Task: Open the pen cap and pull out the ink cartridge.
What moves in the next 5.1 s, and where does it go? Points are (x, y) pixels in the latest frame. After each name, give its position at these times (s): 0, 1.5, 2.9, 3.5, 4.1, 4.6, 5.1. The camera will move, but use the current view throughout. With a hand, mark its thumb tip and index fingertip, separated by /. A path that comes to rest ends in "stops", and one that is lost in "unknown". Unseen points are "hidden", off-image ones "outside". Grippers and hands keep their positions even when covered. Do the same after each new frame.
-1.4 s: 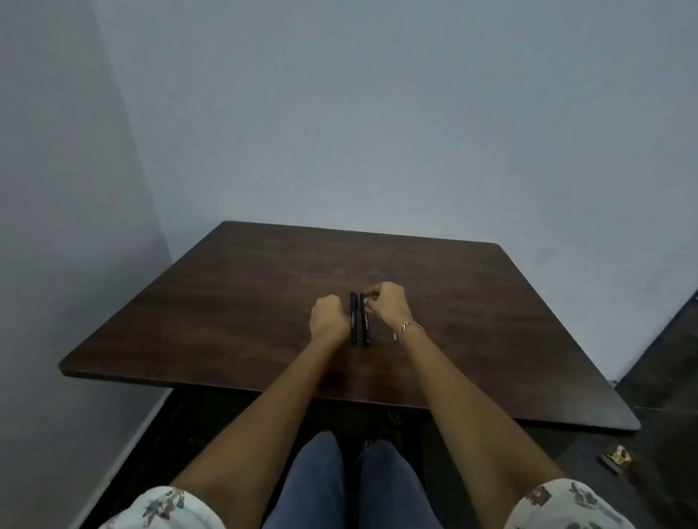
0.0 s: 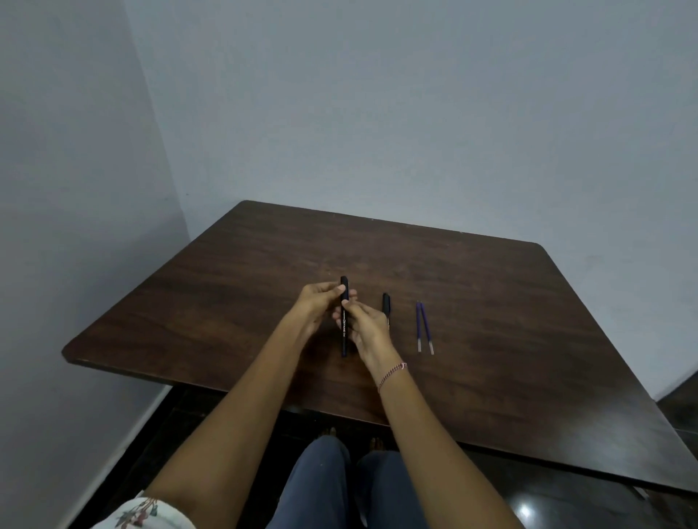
black pen barrel: (345, 330) (356, 329) (351, 321) (345, 316) (341, 327) stops
black pen cap: (345, 288) (361, 284) (333, 292) hidden hidden hidden hidden
left hand: (344, 289)/(349, 291) (364, 285)/(368, 277) (337, 291)/(329, 291) (328, 274)/(340, 271) (337, 280)/(340, 275) (338, 279)/(339, 277) (325, 274)/(341, 273)
right hand: (342, 304)/(338, 302) (356, 304)/(348, 309) (348, 306)/(346, 299) (343, 303)/(337, 299) (337, 305)/(332, 302) (335, 307)/(329, 305) (332, 308)/(330, 305)

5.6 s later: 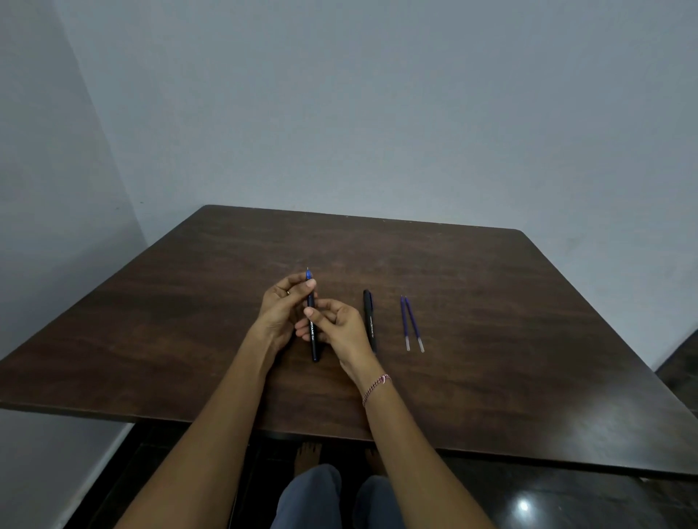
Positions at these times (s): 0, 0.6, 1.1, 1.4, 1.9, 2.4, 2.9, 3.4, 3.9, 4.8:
left hand: (313, 284)/(311, 278) (307, 283)/(311, 273) (302, 280)/(297, 269) (299, 277)/(310, 265) (295, 275)/(305, 268) (299, 275)/(308, 270) (305, 279)/(307, 264) (304, 280)/(306, 267) (304, 281)/(307, 267) (298, 280)/(304, 262)

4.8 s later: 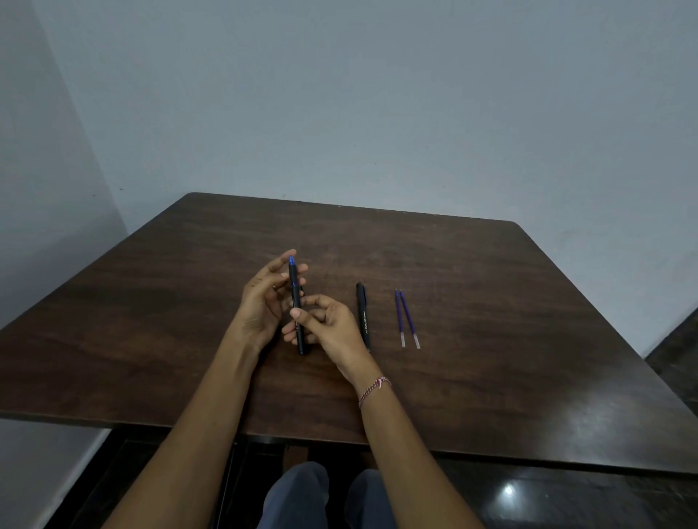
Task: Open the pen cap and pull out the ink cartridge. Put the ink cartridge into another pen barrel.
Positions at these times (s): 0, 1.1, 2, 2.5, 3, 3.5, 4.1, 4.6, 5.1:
black pen barrel: (300, 326) (299, 327) (295, 331) (295, 334) (294, 340) (295, 324) stops
black pen grip with blue tip: (293, 270) (293, 270) (288, 274) (275, 270) (251, 268) (279, 285) (279, 295) (275, 304) (275, 304)
blue ink cartridge: hidden hidden hidden (283, 291) (275, 293) (295, 276) stops
left hand: (288, 274)/(295, 254) (292, 275)/(293, 253) (287, 272)/(287, 257) (274, 266)/(268, 254) (251, 263)/(242, 254) (279, 285)/(273, 276) (283, 293)/(274, 282) (276, 269)/(276, 263) (296, 278)/(295, 266)
right hand: (292, 310)/(291, 304) (291, 311)/(291, 303) (281, 320)/(291, 295) (282, 327)/(287, 302) (278, 335)/(282, 308) (283, 319)/(295, 290) (287, 314)/(298, 293) stops

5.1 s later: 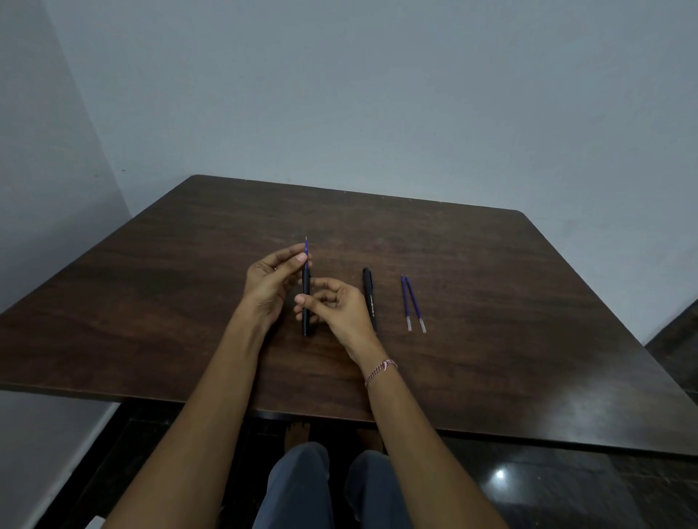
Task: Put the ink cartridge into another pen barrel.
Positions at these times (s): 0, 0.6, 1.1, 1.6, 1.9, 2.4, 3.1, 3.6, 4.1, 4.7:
black pen barrel: (306, 303) (302, 310) (301, 313) (298, 315) (298, 316) (298, 317) (302, 309) (306, 301) stops
blue ink cartridge: (306, 255) (299, 260) (287, 260) (276, 259) (268, 258) (256, 258) (245, 258) (247, 264) (237, 292) (243, 293)
left hand: (304, 260)/(304, 249) (299, 257)/(297, 247) (285, 250)/(280, 241) (271, 244)/(265, 237) (260, 243)/(254, 236) (243, 242)/(236, 236) (229, 243)/(223, 236) (248, 245)/(247, 240) (250, 270)/(247, 267) (274, 240)/(263, 248)
right hand: (296, 297)/(304, 279) (290, 304)/(297, 289) (288, 306)/(294, 284) (286, 310)/(291, 288) (285, 311)/(289, 290) (284, 313)/(288, 291) (290, 303)/(296, 283) (298, 294)/(304, 277) (299, 292)/(314, 276) (302, 290)/(320, 284)

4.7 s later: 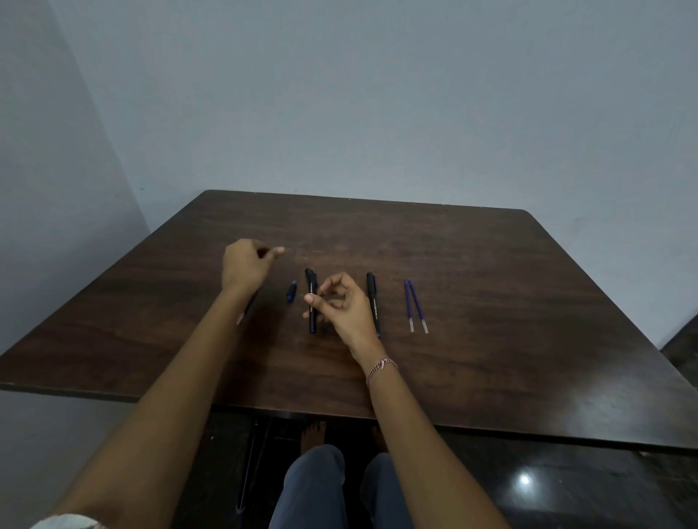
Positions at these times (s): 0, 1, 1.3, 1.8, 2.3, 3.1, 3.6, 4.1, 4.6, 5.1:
black pen barrel: (313, 303) (324, 275) (339, 291) (342, 298) (339, 298) (343, 300) (344, 299) (343, 298) (345, 298) (311, 280)
blue ink cartridge: (418, 307) (418, 307) (418, 307) (420, 307) (425, 280) (411, 258) (398, 260) (377, 273) (376, 274) (334, 252)
left hand: (280, 249)/(270, 257) (312, 258)/(316, 263) (338, 283)/(333, 272) (351, 291)/(343, 281) (351, 293)/(343, 281) (357, 303)/(351, 289) (358, 303)/(352, 289) (356, 300)/(353, 286) (358, 300)/(354, 288) (321, 275)/(314, 267)
right hand: (307, 296)/(323, 290) (376, 268)/(373, 270) (422, 285)/(422, 285) (417, 300)/(426, 296) (420, 269)/(424, 270) (406, 259)/(411, 248) (391, 265)/(395, 254) (367, 282)/(365, 276) (369, 278)/(369, 271) (357, 268)/(354, 257)

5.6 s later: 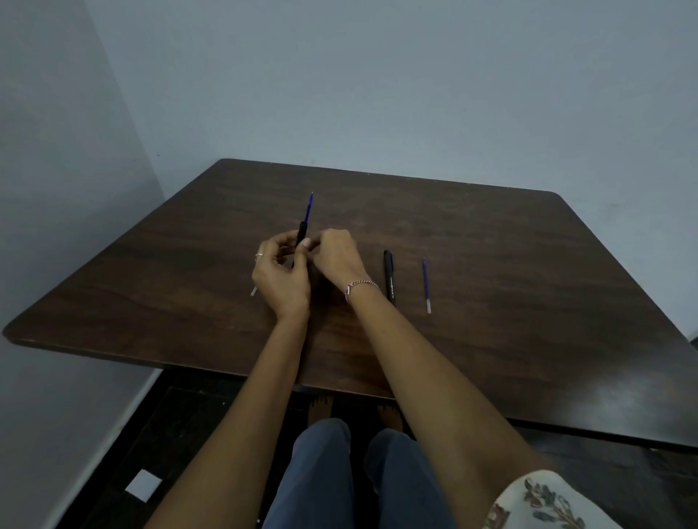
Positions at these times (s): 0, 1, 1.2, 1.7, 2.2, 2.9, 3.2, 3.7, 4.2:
black pen barrel: (298, 247) (354, 273) (359, 276) (359, 278) (359, 277) (358, 276) (358, 277) (361, 277) (369, 292)
black pen grip with blue tip: hidden (394, 253) (415, 248) (429, 236) (415, 242) (403, 250) (397, 253) stops
blue ink cartridge: (309, 209) (380, 239) (388, 247) (393, 255) (389, 258) (384, 261) hidden hidden hidden
left hand: (304, 240)/(298, 232) (364, 267)/(359, 258) (368, 274)/(365, 263) (369, 281)/(367, 267) (370, 281)/(369, 267) (368, 276)/(372, 263) (368, 277)/(372, 263) (370, 278)/(373, 265) (380, 284)/(377, 276)
right hand: (309, 247)/(312, 249) (395, 251)/(400, 238) (415, 247)/(423, 233) (429, 239)/(442, 225) (414, 243)/(426, 229) (402, 250)/(414, 238) (394, 254)/(405, 243) (390, 255)/(399, 252) (390, 258)/(394, 234)

